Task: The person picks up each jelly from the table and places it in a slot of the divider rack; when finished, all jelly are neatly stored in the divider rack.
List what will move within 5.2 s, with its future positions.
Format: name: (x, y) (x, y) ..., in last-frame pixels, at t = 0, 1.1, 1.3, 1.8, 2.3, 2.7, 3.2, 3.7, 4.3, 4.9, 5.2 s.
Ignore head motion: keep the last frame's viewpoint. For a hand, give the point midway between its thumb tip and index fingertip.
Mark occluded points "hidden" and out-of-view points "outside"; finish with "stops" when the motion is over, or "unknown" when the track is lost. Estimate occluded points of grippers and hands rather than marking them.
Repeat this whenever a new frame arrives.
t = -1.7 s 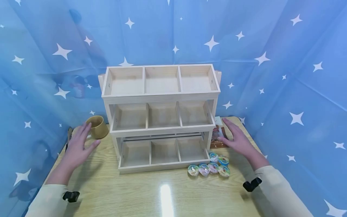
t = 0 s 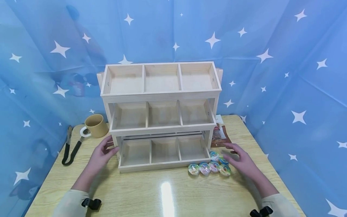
blue jelly cup: (224, 159) (224, 159) (224, 158) (225, 157) (229, 152) (222, 151) (206, 152) (187, 150) (167, 149) (146, 150) (137, 152)
right hand: (228, 150) (225, 157) (225, 156) (226, 156) (230, 150) (224, 151) (209, 153) (190, 151) (170, 150) (149, 151) (140, 153)

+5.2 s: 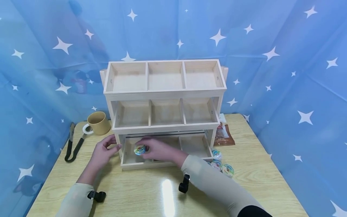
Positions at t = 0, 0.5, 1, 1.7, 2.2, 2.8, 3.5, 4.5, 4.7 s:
blue jelly cup: (140, 150) (132, 153) stops
right hand: (143, 151) (135, 156) (134, 155) (133, 156) (143, 152) (186, 156) (223, 163) (230, 170) (233, 170)

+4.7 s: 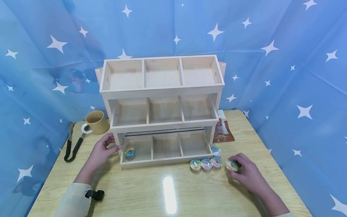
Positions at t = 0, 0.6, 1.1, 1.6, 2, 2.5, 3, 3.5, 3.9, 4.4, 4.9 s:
yellow jelly cup: (232, 166) (221, 156) (199, 152) (180, 150) (165, 150) (147, 148) (142, 148) (142, 150) stops
right hand: (232, 166) (223, 157) (200, 154) (181, 152) (166, 153) (148, 151) (142, 150) (143, 152) (142, 153) (142, 153) (145, 151)

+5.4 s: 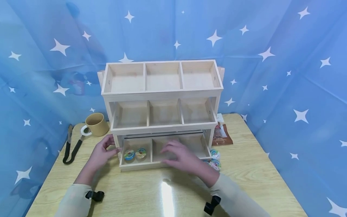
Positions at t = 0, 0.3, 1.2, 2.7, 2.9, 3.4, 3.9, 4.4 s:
white jelly cup: (215, 155) (215, 155) (215, 155) (216, 153) (217, 153) (213, 151) (189, 149) (172, 149)
right hand: (166, 158) (186, 158) (222, 154) (220, 154) (220, 155) (217, 153) (193, 152) (175, 151)

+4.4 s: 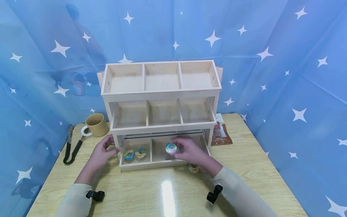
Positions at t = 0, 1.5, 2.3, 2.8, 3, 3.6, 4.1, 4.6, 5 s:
white jelly cup: (171, 148) (158, 151) stops
right hand: (175, 150) (161, 153) (164, 150) (183, 150) (193, 152) (213, 158) (217, 164) (216, 167) (219, 167)

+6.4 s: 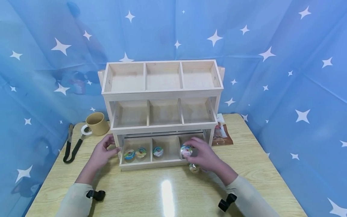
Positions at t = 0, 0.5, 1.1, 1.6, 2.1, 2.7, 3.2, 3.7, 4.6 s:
pink jelly cup: (187, 151) (174, 149) (170, 151) stops
right hand: (188, 153) (175, 150) (172, 152) (172, 152) (172, 151) (177, 150) (198, 156) (209, 166) (208, 169)

